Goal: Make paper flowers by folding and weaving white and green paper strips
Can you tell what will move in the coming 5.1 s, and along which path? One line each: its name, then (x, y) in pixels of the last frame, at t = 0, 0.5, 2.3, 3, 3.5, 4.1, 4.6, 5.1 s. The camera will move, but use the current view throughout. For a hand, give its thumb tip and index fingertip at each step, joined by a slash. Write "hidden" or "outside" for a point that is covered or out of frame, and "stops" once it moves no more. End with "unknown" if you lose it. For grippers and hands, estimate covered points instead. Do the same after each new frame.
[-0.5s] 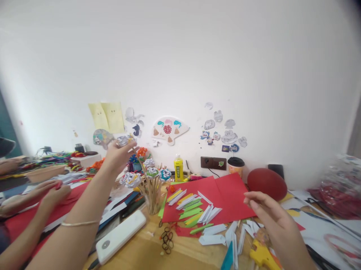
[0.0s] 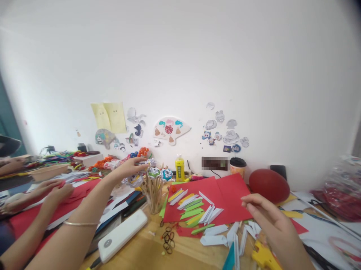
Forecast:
yellow hot glue gun: (264, 256) (264, 256) (264, 256) (264, 256) (264, 256) (264, 256) (265, 245) (350, 242)
right hand: (249, 205)/(243, 203) (241, 208)/(238, 209) (228, 220)/(222, 220) (234, 219)/(227, 217) (254, 241)/(257, 256) outside (276, 261)/(267, 238) (349, 250)/(327, 238)

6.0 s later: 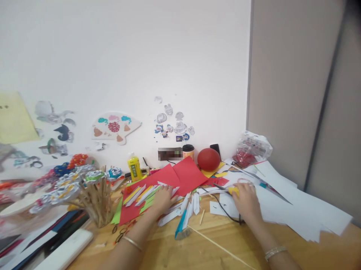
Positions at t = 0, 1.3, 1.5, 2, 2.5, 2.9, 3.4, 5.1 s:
left hand: (179, 196)/(175, 190) (182, 203)/(176, 191) (172, 231)/(170, 213) (127, 244)/(115, 233) (130, 233)/(129, 225) (129, 228)/(132, 230) (118, 214)/(119, 220) unknown
right hand: (236, 190)/(234, 185) (194, 199)/(189, 198) (200, 232)/(190, 223) (203, 238)/(192, 233) (202, 242)/(191, 236) (202, 242)/(193, 237) (204, 240)/(192, 234) (204, 238)/(193, 233)

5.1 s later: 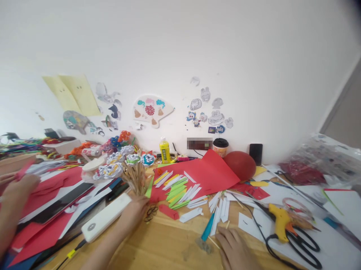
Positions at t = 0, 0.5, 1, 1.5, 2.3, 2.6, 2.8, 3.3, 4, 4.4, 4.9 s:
small red paper scrap: (155, 195) (156, 194) (196, 219) hidden hidden (201, 225) (191, 232) (195, 259) (203, 264) (214, 258) hidden
right hand: (227, 246)/(215, 236) (227, 248)/(215, 237) (198, 216)/(195, 210) (216, 206)/(215, 212) (198, 238)/(198, 210) (195, 247)/(196, 219) (194, 254)/(194, 228) (193, 257)/(195, 230) (224, 244)/(217, 228) (215, 260)/(211, 264) (285, 172)/(277, 171)

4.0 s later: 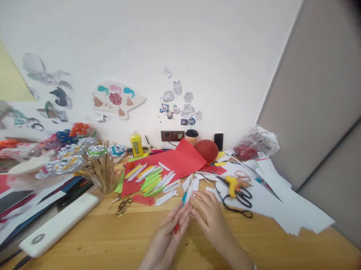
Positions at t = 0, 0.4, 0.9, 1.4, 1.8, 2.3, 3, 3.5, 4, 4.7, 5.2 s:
small red paper scrap: (177, 228) (186, 222) hidden hidden hidden hidden hidden hidden hidden hidden hidden
folded white paper strip: hidden hidden hidden hidden hidden hidden hidden hidden hidden (149, 174) (156, 175)
left hand: (180, 215)/(184, 200) (174, 212)/(185, 199) (162, 214)/(157, 201) (158, 220)/(159, 205) (118, 214)/(121, 201) (117, 206)/(123, 203) (149, 183)/(148, 186) (151, 183)/(150, 182) (161, 184)/(161, 183) (152, 177)/(152, 176) unknown
right hand: (193, 210)/(188, 199) (187, 226)/(183, 229) (235, 151)/(230, 151) (227, 155)/(225, 150) (196, 201)/(191, 194) (197, 203)/(191, 200) (194, 207)/(186, 208) unknown

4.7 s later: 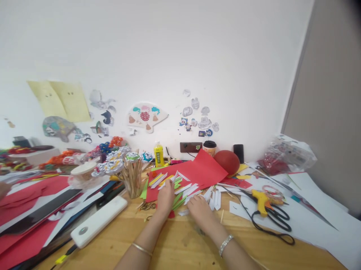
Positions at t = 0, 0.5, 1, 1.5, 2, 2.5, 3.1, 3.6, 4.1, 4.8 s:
folded white paper strip: (171, 181) (178, 181) (187, 181) (188, 182) (169, 176) (181, 182) (190, 185) (187, 184) (177, 182) (175, 180)
folded white paper strip: hidden (198, 189) (196, 192) (194, 190) (170, 179) (182, 184) (191, 186) (188, 186) hidden hidden
right hand: (190, 206)/(189, 208) (197, 191)/(194, 189) (196, 195)/(194, 187) (197, 192)/(193, 190) (198, 197)/(194, 197) (197, 189)/(196, 192) (197, 189)/(193, 184) (196, 190)/(193, 187) (197, 188)/(195, 186) (196, 192)/(195, 184)

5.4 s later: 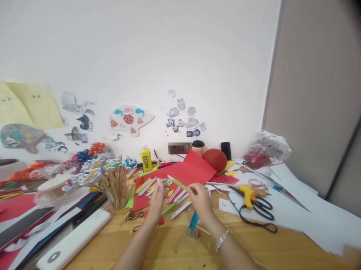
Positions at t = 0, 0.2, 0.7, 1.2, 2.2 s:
folded white paper strip: (160, 184) (169, 188) (172, 194) stops
folded white paper strip: (161, 185) (170, 190) (174, 196) stops
folded white paper strip: (161, 186) (171, 191) (175, 196) (174, 195) (176, 198)
folded green paper strip: (180, 184) (175, 187) (174, 190) stops
left hand: (167, 184)/(169, 183) (169, 184)/(175, 186) (170, 185)/(175, 186) (170, 186)/(175, 186) (172, 187)/(177, 188)
right hand: (189, 189)/(186, 191) (185, 192)/(181, 193) (184, 197)/(179, 199) stops

